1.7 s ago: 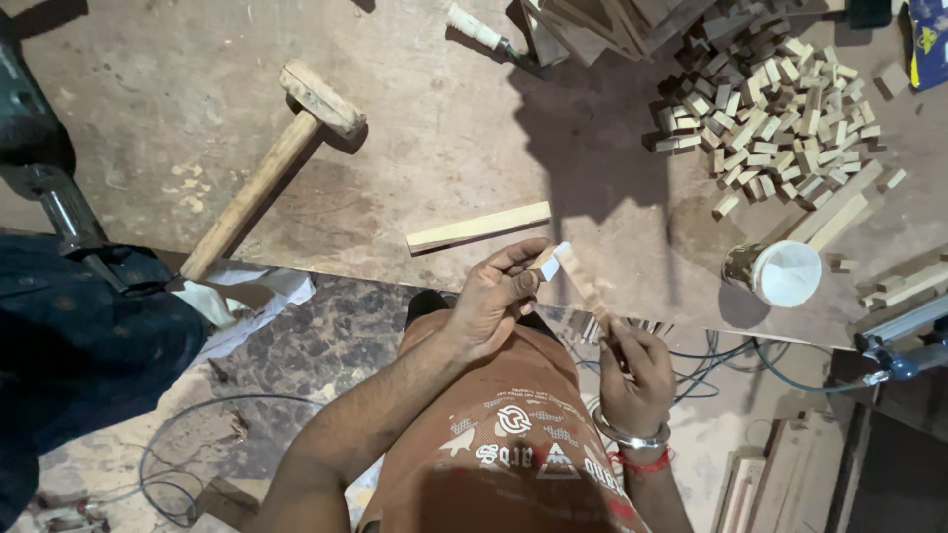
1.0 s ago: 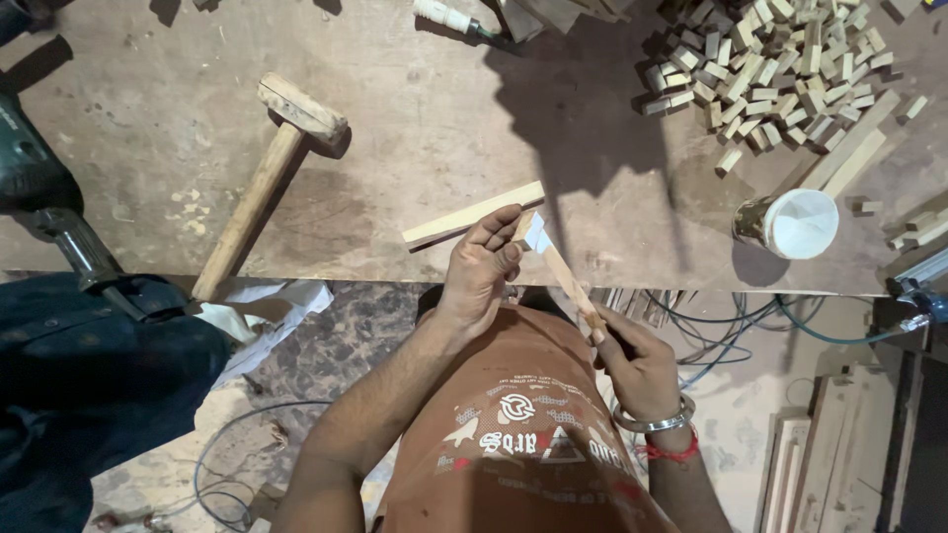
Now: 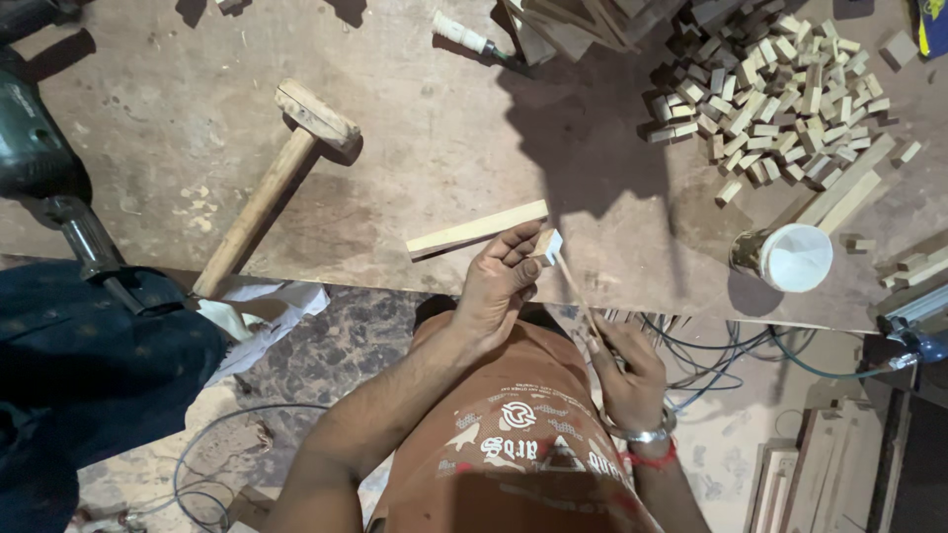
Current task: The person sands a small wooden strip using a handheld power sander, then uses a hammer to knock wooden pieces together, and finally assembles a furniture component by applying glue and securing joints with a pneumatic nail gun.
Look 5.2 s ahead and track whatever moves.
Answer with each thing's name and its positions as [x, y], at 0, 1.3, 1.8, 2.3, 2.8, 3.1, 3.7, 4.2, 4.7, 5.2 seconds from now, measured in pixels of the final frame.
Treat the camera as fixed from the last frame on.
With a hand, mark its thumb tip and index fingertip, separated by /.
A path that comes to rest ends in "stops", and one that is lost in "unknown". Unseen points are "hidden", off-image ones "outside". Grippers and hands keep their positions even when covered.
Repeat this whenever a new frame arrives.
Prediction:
thin wooden glue stick: [592, 326] [717, 346] [755, 370] [689, 250] stops
small wooden block: [547, 244] [551, 248] [571, 235] [551, 241] [555, 236] [542, 228] [527, 252] [428, 220] [439, 193] [454, 195]
pale wooden strip: [477, 228] [477, 228] [477, 228] [477, 228] [477, 228] [477, 228] [481, 230] [399, 205] [387, 196] [396, 197]
blue pneumatic nail gun: [924, 329] [924, 329] [924, 329] [924, 329] [924, 329] [929, 334] [873, 414] [745, 380] [581, 197] [575, 204]
left hand: [537, 264]/[539, 227] [547, 266]/[542, 229] [569, 240]/[562, 221] [545, 231]/[555, 239] [559, 249]/[555, 239] [549, 239]/[542, 230] [521, 255]/[518, 240] [431, 227]/[430, 212] [440, 209]/[436, 188] [455, 205]/[454, 183]
right hand: [594, 344]/[600, 317] [708, 355]/[708, 334] [728, 388]/[751, 373] [693, 246]/[686, 240] [776, 346]/[775, 344] outside/[943, 347] [884, 378]/[884, 390] [702, 379]/[712, 386] [561, 222]/[579, 221] [562, 221]/[592, 208]

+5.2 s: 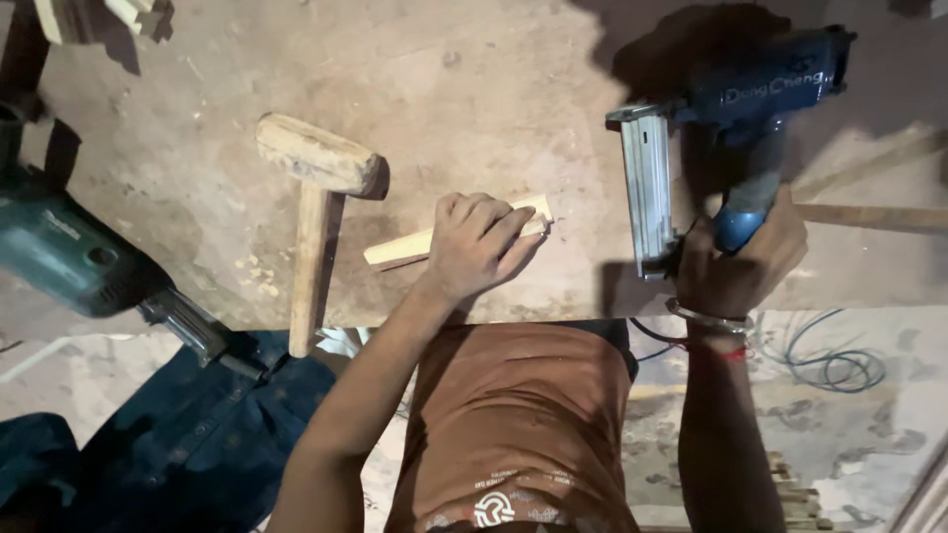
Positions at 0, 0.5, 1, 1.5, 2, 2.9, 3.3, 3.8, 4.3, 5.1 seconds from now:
small wooden block: [533, 225] [539, 223] [538, 219] [539, 218] [539, 218] [537, 219] [534, 212] [536, 217] [534, 241] [542, 243]
blue pneumatic nail gun: [733, 133] [729, 136] [728, 143] [732, 140] [731, 142] [742, 193] [614, 318] [560, 316] [560, 358] [550, 347]
right hand: [714, 212]/[774, 188] [701, 221]/[771, 211] [699, 228]/[772, 216] [703, 226]/[763, 217] [702, 225]/[760, 220] [713, 246]/[749, 205] [606, 376]/[623, 333] [556, 379]/[579, 311] [558, 403]/[575, 343] [557, 370]/[578, 322]

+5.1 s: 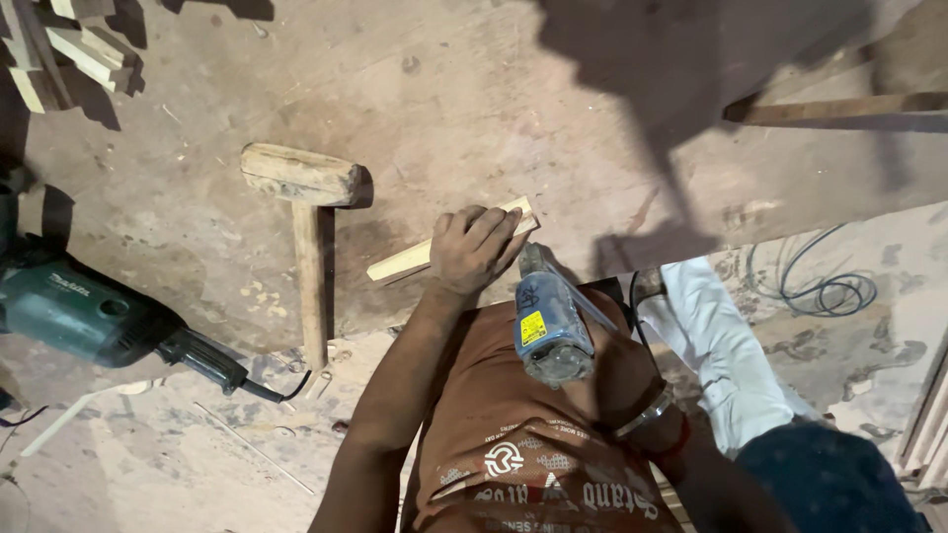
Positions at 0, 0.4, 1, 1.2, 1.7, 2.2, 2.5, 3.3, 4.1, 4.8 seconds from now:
small wooden block: [527, 225] [528, 224] [528, 222] [527, 221] [529, 219] [527, 220] [528, 220] [527, 217] [520, 232] [513, 239]
pale wooden strip: [449, 241] [450, 240] [450, 240] [449, 240] [450, 239] [450, 239] [450, 238] [449, 239] [439, 253] [432, 252]
blue pneumatic nail gun: [551, 318] [546, 309] [541, 296] [541, 298] [540, 298] [541, 297] [542, 296] [542, 295] [628, 303] [594, 301]
left hand: [524, 232]/[515, 214] [520, 232]/[517, 209] [518, 236]/[517, 208] [518, 236]/[516, 209] [518, 235]/[516, 209] [518, 236]/[517, 208] [518, 236]/[517, 208] [517, 234]/[517, 207] [515, 245]/[515, 220] [503, 248]/[498, 229]
right hand: [562, 339]/[573, 292] [543, 355]/[559, 296] [545, 342]/[558, 282] [544, 345]/[560, 284] [545, 345]/[561, 282] [546, 340]/[563, 277] [546, 340]/[565, 271] [543, 330]/[559, 274] [623, 346]/[629, 339] [586, 332]/[583, 317]

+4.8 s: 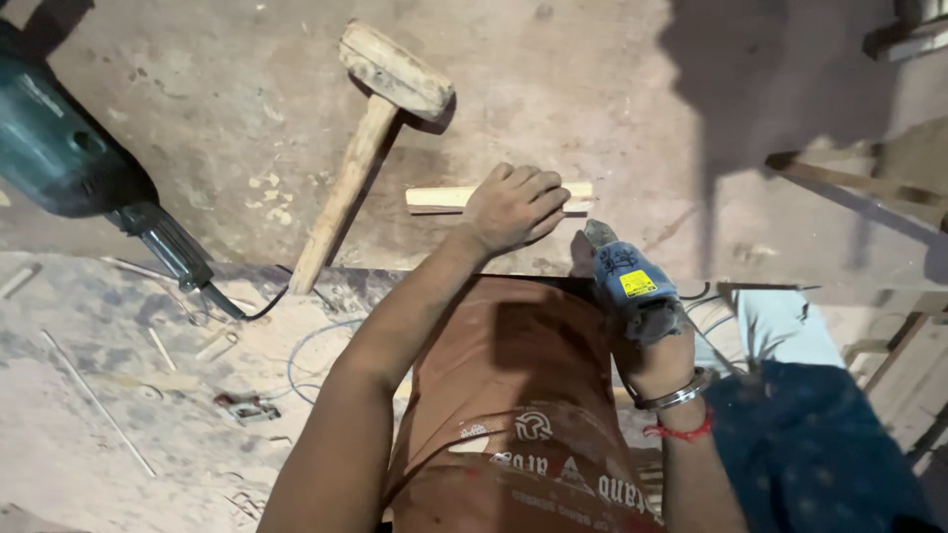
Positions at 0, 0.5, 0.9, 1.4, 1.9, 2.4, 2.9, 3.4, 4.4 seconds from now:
thin wooden glue stick: [874, 187] [874, 187] [874, 187] [874, 187] [874, 187] [874, 187] [874, 187] [874, 187] outside
small wooden block: [578, 207] [577, 206] [576, 204] [575, 203] [571, 206] [614, 194] [672, 127] stops
pale wooden strip: [499, 195] [496, 196] [497, 195] [498, 194] [494, 195] [533, 204] [588, 162] stops
blue pneumatic nail gun: [634, 284] [622, 266] [623, 261] [686, 285] [743, 296] [734, 248] [733, 224] [773, 221] [773, 221]
left hand: [560, 215]/[565, 195] [554, 215]/[560, 194] [552, 213]/[559, 197] [552, 214]/[558, 196] [551, 236]/[556, 177] [583, 228]/[572, 186] [660, 163]/[622, 110] [689, 231]/[649, 187] [836, 75]/[899, 27]
right hand: [614, 313]/[614, 299] [597, 308]/[604, 275] [603, 308]/[612, 270] [652, 328]/[666, 304] [710, 336]/[729, 334] [716, 287]/[767, 224] [685, 255]/[744, 189] [806, 236]/[826, 225] outside

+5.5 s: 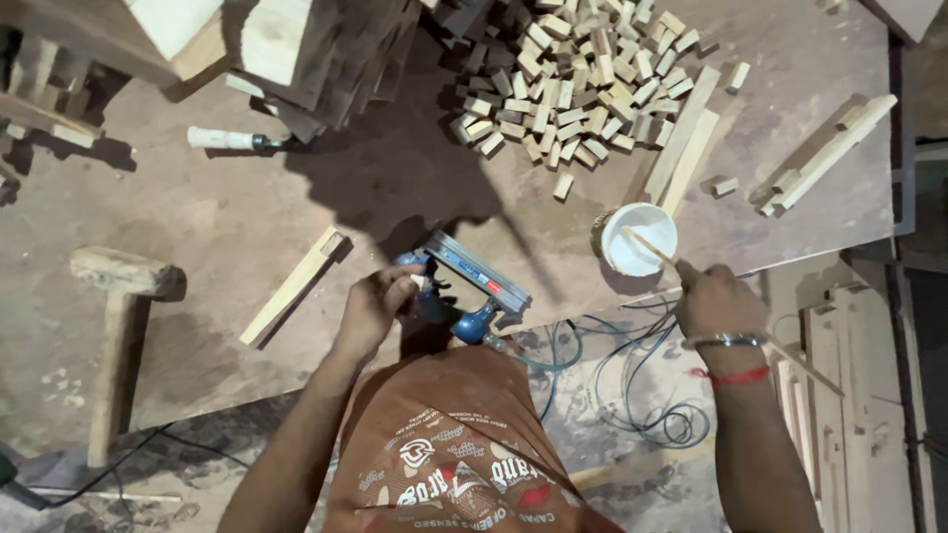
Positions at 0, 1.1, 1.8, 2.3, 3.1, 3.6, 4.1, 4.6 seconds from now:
thin wooden glue stick: [729, 308] [668, 360] [448, 343] [374, 357] [354, 352] [355, 341] [407, 349] [660, 326]
small wooden block: [419, 283] [458, 286] [330, 317] [244, 344] [227, 344] [247, 332] [260, 317] [280, 323]
left hand: [412, 277]/[422, 274] [445, 289]/[460, 272] [299, 341]/[344, 294] [218, 372]/[261, 315] [204, 378]/[244, 319] [226, 362]/[256, 310] [250, 342]/[263, 298] [251, 340]/[289, 300]
right hand: [687, 286]/[679, 272] [668, 364]/[665, 345] [452, 354]/[448, 330] [380, 360]/[373, 335] [368, 356]/[353, 330] [366, 343]/[352, 315] [420, 361]/[410, 334] [651, 335]/[662, 315]

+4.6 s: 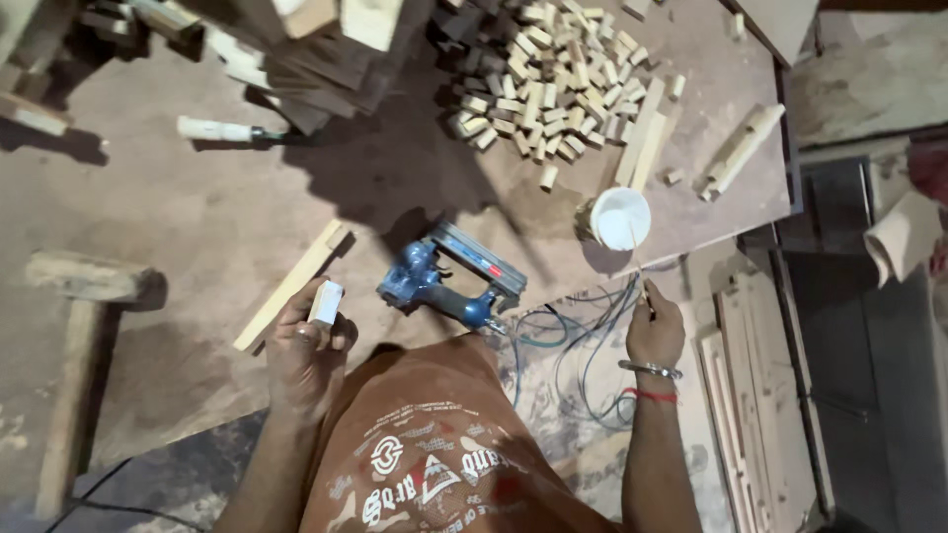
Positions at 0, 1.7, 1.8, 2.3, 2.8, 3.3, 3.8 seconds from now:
small wooden block: [326, 303] [357, 301] [333, 325] [169, 422] [259, 433] [274, 349] [258, 347]
left hand: [304, 319]/[327, 282] [321, 302]/[359, 300] [293, 320]/[347, 329] [169, 436]/[189, 418] [272, 435]/[263, 424] [277, 383]/[231, 362] [273, 356]/[232, 341]
right hand: [637, 298]/[643, 281] [467, 223]/[465, 196] [430, 266]/[425, 238] [331, 361]/[328, 334] [261, 443]/[246, 425] [288, 351]/[265, 347] [270, 344]/[250, 340]

